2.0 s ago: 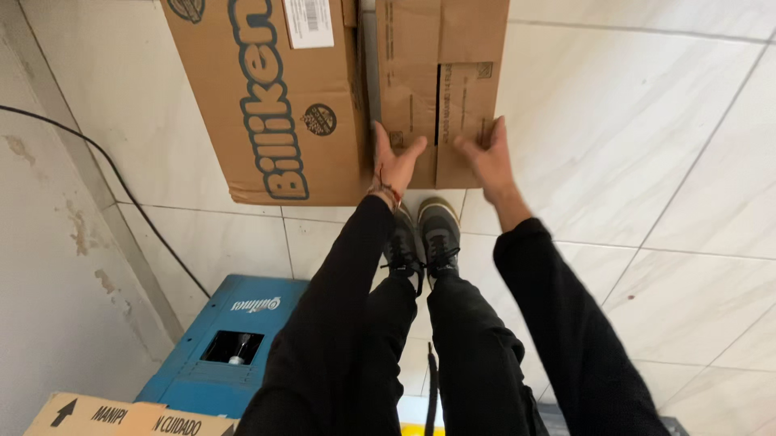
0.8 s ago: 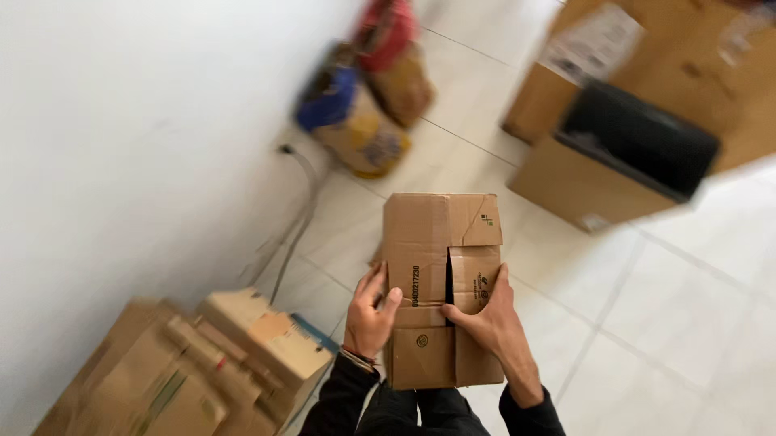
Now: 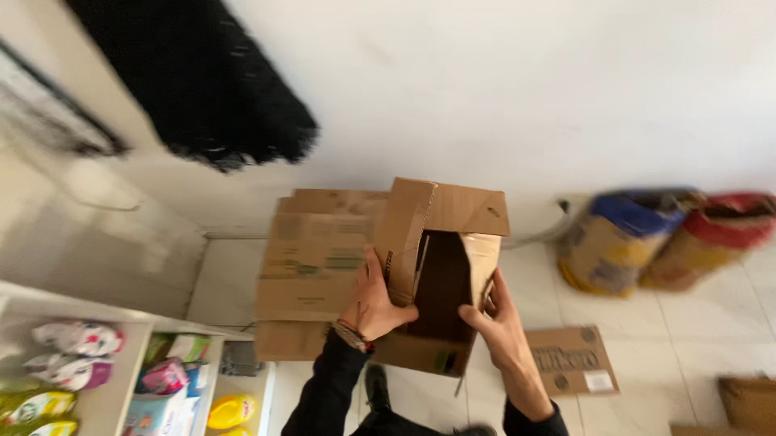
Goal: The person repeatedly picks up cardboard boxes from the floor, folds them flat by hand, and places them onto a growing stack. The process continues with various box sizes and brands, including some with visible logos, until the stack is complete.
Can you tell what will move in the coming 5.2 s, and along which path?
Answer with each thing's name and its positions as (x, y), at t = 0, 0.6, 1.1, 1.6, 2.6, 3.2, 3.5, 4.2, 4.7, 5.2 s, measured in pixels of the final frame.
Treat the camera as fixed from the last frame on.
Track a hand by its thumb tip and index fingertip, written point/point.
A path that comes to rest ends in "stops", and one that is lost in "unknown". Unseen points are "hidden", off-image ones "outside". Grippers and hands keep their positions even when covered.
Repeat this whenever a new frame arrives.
small cardboard box with green logos: (439, 272) (349, 231) (368, 218) (358, 211) (367, 254) (362, 262) (347, 262) (323, 249) stops
left hand: (413, 308)/(372, 252) (282, 279)/(288, 241) (281, 239)/(284, 233) (361, 240)/(298, 205) (317, 300)/(344, 299) (354, 296)/(352, 272) (359, 302)/(356, 273) (552, 372)/(546, 365) (516, 343)/(501, 333) (512, 356)/(491, 351)
right hand: (460, 307)/(497, 271) (391, 310)/(408, 222) (414, 236)/(422, 203) (355, 241)/(392, 184) (426, 307)/(416, 302) (399, 304)/(410, 280) (405, 301)/(411, 285) (571, 369)/(562, 364) (553, 383)/(563, 397) (594, 410)/(571, 417)

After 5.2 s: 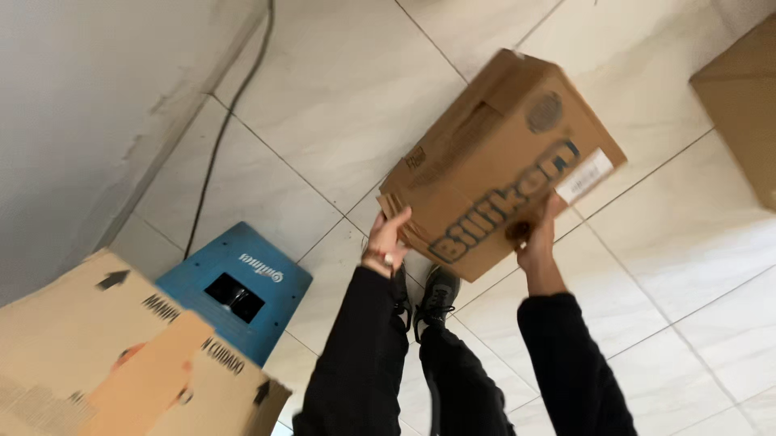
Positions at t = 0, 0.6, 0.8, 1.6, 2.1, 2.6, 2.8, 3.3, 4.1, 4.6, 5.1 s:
Billiken cardboard box: (500, 163) (592, 216) hidden hidden hidden hidden hidden hidden outside outside hidden
left hand: (408, 207)/(387, 208) outside/(318, 416) unknown
right hand: (556, 195)/(532, 207) outside unknown

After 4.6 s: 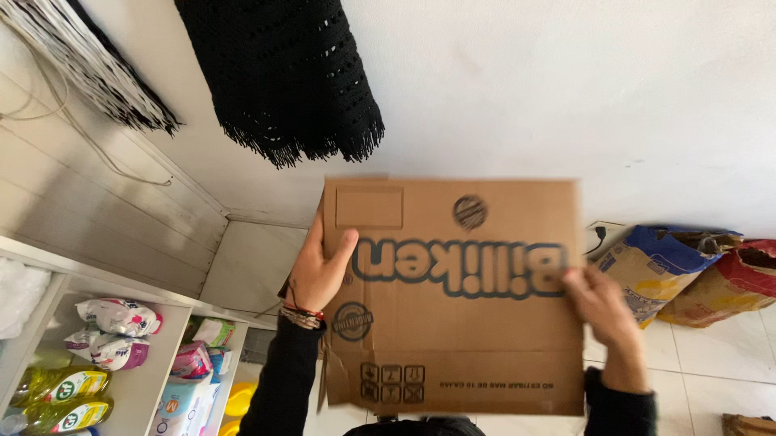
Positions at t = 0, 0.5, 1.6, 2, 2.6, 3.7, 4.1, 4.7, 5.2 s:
Billiken cardboard box: (452, 291) (444, 221) (438, 246) (419, 247) (435, 230) (404, 270) (404, 274) (403, 281) (407, 270)
left hand: (350, 234)/(322, 215) (375, 248)/(308, 200) (319, 318)/(310, 274) (297, 301)/(295, 274) (310, 275)/(316, 277) (317, 314)/(308, 324) (318, 330)/(271, 346) (404, 301)/(387, 256) (404, 284)/(389, 252)
right hand: (572, 273)/(570, 274) (533, 273)/(570, 238) (561, 301)/(557, 283) (566, 328)/(556, 316) (572, 305)/(570, 282) (448, 320)/(466, 288) (448, 293)/(490, 272) (416, 293)/(446, 266) (415, 277)/(440, 250)

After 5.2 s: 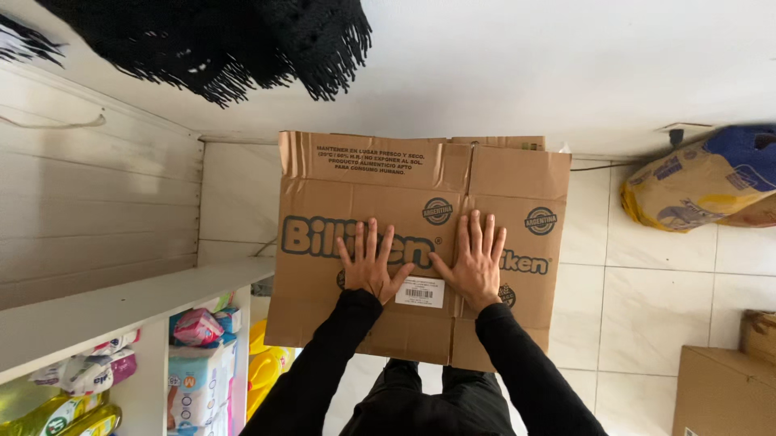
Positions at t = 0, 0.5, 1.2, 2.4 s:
left hand: (414, 265)/(393, 227) (373, 229)/(342, 188) (373, 255)/(337, 189) (409, 275)/(363, 213)
right hand: (429, 256)/(461, 218) (429, 259)/(461, 218) (425, 265)/(455, 219) (434, 292)/(459, 218)

